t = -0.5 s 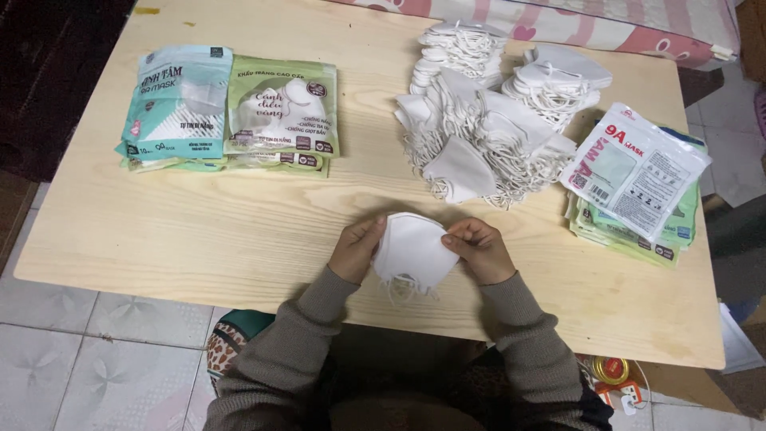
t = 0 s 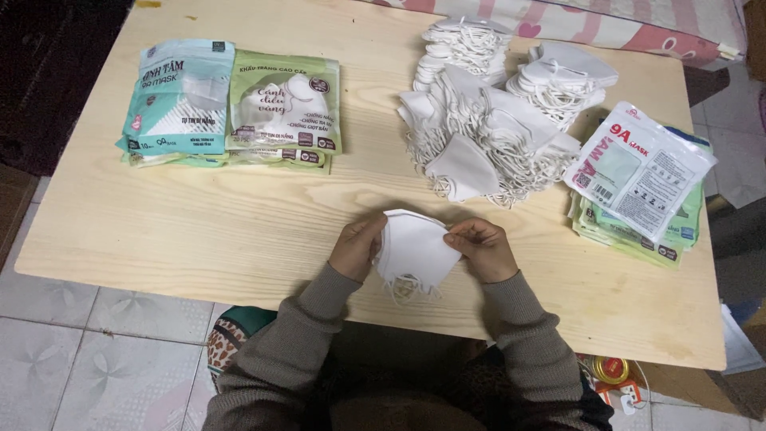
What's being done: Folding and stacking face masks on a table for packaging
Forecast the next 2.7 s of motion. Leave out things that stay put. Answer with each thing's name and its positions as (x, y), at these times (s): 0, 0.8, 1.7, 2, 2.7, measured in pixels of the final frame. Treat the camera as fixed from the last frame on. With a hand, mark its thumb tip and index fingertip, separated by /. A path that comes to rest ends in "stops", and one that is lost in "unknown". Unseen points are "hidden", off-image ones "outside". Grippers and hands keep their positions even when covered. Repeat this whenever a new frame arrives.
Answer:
left hand: (382, 218)/(381, 238) (383, 220)/(390, 236) (375, 210)/(384, 223) (377, 216)/(388, 226) (380, 214)/(390, 215)
right hand: (446, 236)/(451, 230) (448, 236)/(452, 231) (470, 223)/(475, 220) (445, 232)/(450, 228) (461, 224)/(468, 219)

